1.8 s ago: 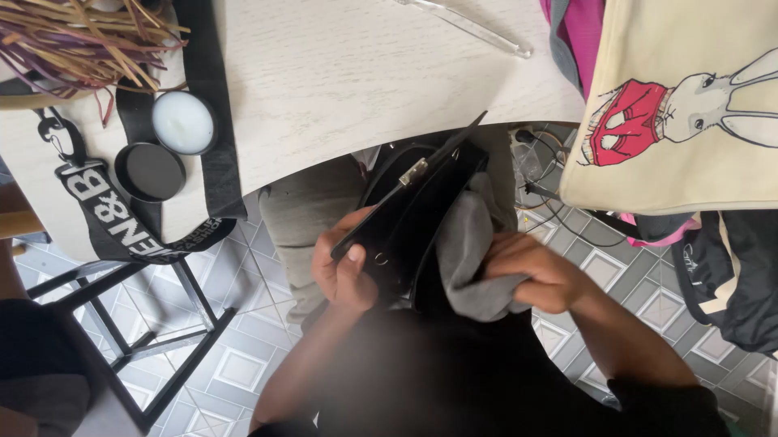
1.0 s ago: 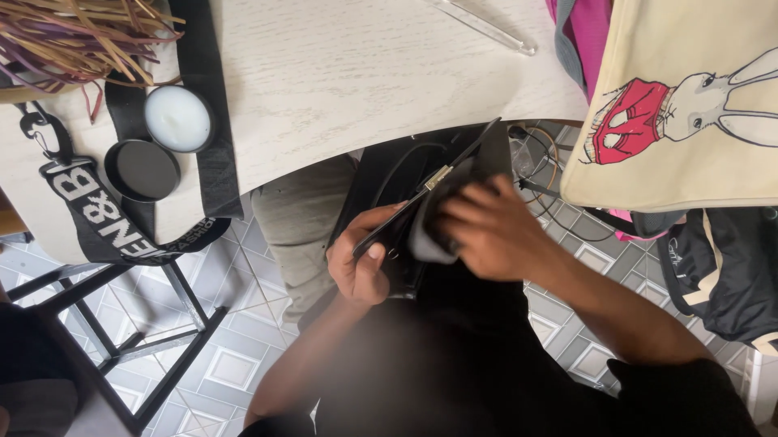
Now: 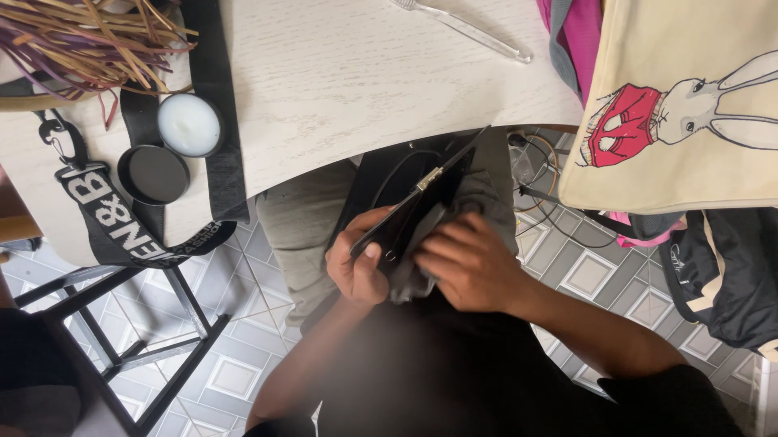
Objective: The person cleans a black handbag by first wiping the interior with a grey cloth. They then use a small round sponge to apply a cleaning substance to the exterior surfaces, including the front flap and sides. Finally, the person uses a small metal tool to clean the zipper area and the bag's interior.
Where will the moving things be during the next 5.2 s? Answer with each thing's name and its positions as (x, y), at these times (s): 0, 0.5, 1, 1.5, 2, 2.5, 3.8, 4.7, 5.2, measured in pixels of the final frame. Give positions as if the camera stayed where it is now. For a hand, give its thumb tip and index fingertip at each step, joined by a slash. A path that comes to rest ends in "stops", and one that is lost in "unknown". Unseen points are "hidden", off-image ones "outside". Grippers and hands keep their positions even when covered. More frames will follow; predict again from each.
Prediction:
black leather handbag: (407, 216) (402, 215) (406, 216) (406, 216) (401, 222) (401, 207) (397, 212) (390, 213) (389, 220)
grey cloth: (444, 237) (458, 218) (472, 224) (479, 218) (496, 239) (458, 209) (444, 214) (428, 218) (510, 274)
left hand: (372, 246)/(380, 254) (364, 248)/(375, 250) (369, 250)/(375, 254) (369, 249)/(377, 254) (329, 240)/(333, 245) (324, 222)/(333, 226) (374, 220)/(332, 208) (364, 217)/(346, 180) (327, 227)/(322, 184)
right hand: (434, 266)/(419, 262) (432, 230)/(419, 219) (452, 209)/(442, 200) (417, 268)/(410, 269) (559, 249)/(556, 232) (467, 205)/(459, 190) (451, 211)/(449, 183) (432, 213)/(432, 195) (540, 235)/(447, 263)

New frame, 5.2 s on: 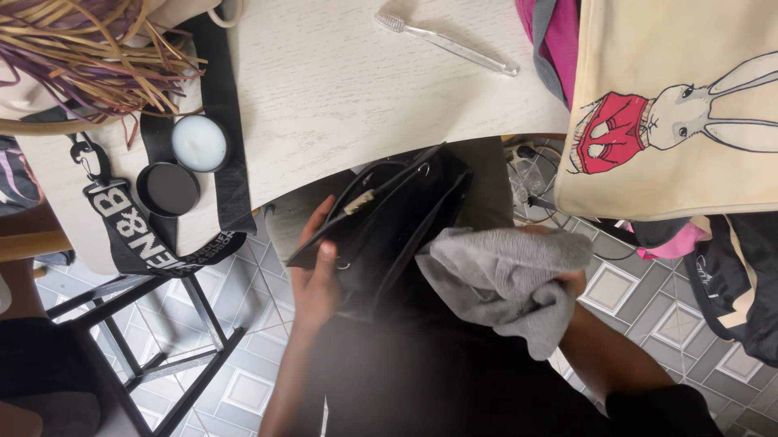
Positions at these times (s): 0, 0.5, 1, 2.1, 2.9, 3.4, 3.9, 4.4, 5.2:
black leather handbag: (389, 231) (354, 217) (351, 229) (363, 236) (365, 241) (380, 242) (374, 239) (377, 239) (395, 202)
grey cloth: (504, 282) (402, 288) (459, 203) (486, 182) (469, 189) (447, 187) (462, 192) (470, 202) (406, 288)
left hand: (330, 237)/(326, 197) (283, 236)/(278, 212) (290, 232)/(282, 205) (282, 240)/(296, 221) (299, 270)/(303, 277) (320, 264)/(311, 272) (313, 265)/(309, 264) (316, 263)/(310, 263) (321, 258)/(315, 241)
right hand: (530, 242)/(445, 272) (445, 355)/(414, 309) (485, 224)/(480, 207) (500, 185)/(503, 187) (488, 215)/(472, 201) (446, 197)/(459, 189) (479, 187)/(496, 190) (452, 195)/(465, 170) (409, 358)/(399, 301)

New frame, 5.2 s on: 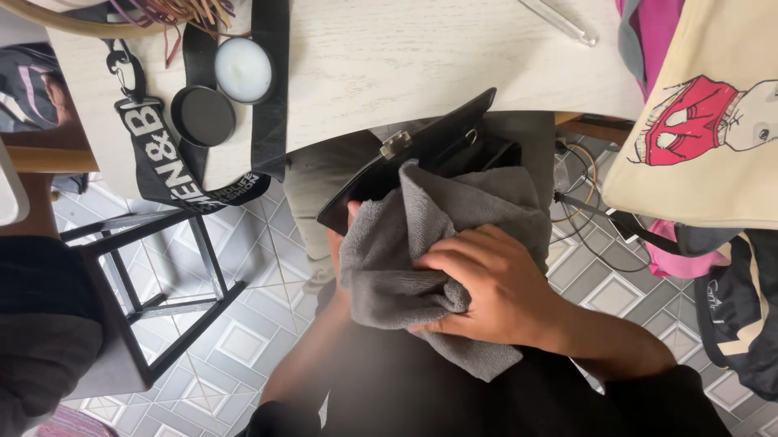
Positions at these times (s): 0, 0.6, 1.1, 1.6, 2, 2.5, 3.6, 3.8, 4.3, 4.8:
black leather handbag: (425, 170) (417, 183) (409, 170) (434, 157) (435, 223) (460, 131) (417, 87) (419, 82) (431, 34) outside
grey cloth: (432, 255) (565, 272) outside outside stops
left hand: (343, 215)/(337, 199) (357, 207)/(361, 187) (282, 205)/(310, 189) (312, 159)/(335, 142) (310, 207)/(349, 163) outside/(392, 24) (575, 85)/(553, 37) (557, 68)/(539, 21) (545, 21)/outside (381, 194)/(355, 165)
right hand: (427, 325)/(425, 265) (589, 217)/(601, 214) outside (599, 239)/(738, 88) (509, 258)/(537, 214) (544, 234)/(593, 237) (528, 132)/(535, 91) (536, 96)/(534, 66) (576, 108)/(603, 37) (518, 214)/(514, 203)

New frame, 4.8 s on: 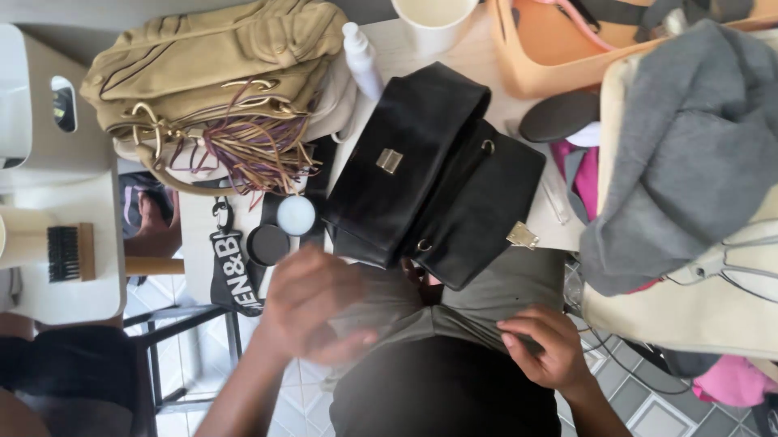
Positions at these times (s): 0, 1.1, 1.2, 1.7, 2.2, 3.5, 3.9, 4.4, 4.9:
round dark grey sponge: (559, 117) (559, 117) (559, 117) (567, 98) (599, 219) (461, 332) (448, 331) stops
round tin of white wax: (295, 215) (295, 215) (295, 215) (296, 216) (277, 267) (405, 330) stops
left hand: (386, 321)/(370, 298) (311, 244)/(252, 196) (314, 248)/(252, 196) (317, 238)/(278, 196) (315, 273)/(261, 242) (426, 340)/(395, 296) (432, 353)/(404, 302) stops
right hand: (506, 330)/(503, 320) (549, 308)/(547, 298) (572, 245)/(576, 233) (585, 106)/(597, 96) (668, 217)/(610, 181) (470, 342)/(465, 329) (433, 341)/(433, 322) (427, 330)/(426, 323) (423, 331)/(426, 323)

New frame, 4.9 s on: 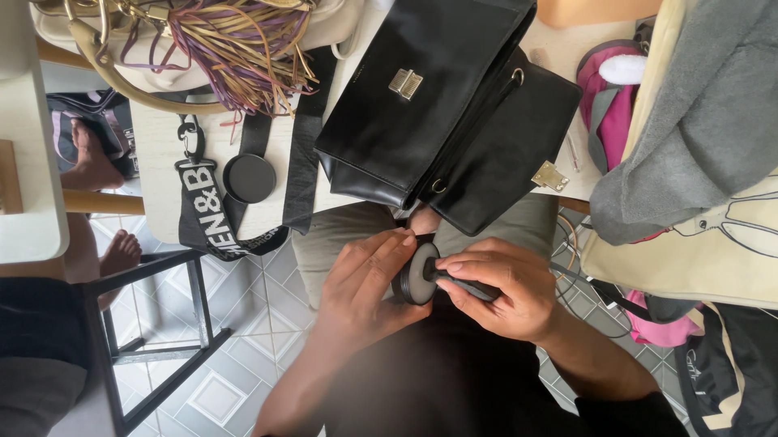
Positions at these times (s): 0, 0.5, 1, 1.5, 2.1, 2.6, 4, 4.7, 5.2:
round dark grey sponge: (462, 278) (472, 276) (507, 265) (555, 257) (543, 127) (503, 143) (476, 156) (467, 151) (441, 176)
round tin of white wax: (418, 273) (414, 263) (322, 236) (266, 140) stops
left hand: (442, 298)/(413, 240) (432, 285)/(403, 229) (357, 249)/(300, 207) (291, 169)/(238, 118) (422, 182)/(406, 126) (409, 173)/(438, 142) (433, 180)/(437, 140) (435, 185)/(436, 140) (437, 185)/(436, 141)
right hand: (439, 274)/(445, 265) (458, 278)/(469, 247) (503, 259)/(510, 220) (557, 250)/(572, 216) (565, 108)/(572, 91) (513, 122)/(526, 113) (459, 144)/(463, 122) (450, 150)/(450, 143) (431, 171)/(432, 166)

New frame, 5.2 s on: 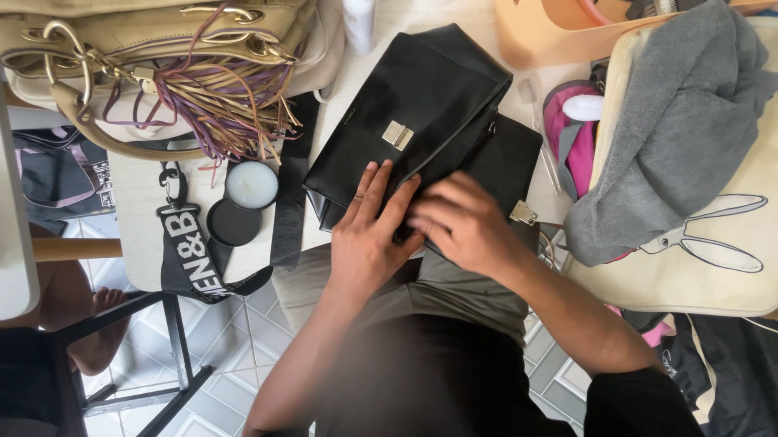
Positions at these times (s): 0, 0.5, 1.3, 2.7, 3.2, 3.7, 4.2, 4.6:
round dark grey sponge: (425, 212) (449, 187) (502, 108) (414, 237) (433, 228) (426, 239) (442, 218) (489, 127)
left hand: (421, 218)/(418, 179) (419, 215)/(417, 179) (419, 214)/(417, 180) (412, 234)/(421, 181) (428, 241)/(398, 165) (424, 236)/(398, 166) (446, 251)/(413, 171) (444, 243)/(420, 176)
right hand: (416, 207)/(416, 202) (438, 176)/(436, 175) (480, 124)/(480, 102) (408, 250)/(395, 238) (426, 196)/(411, 194) (409, 252)/(408, 219) (432, 190)/(431, 175) (494, 94)/(497, 89)

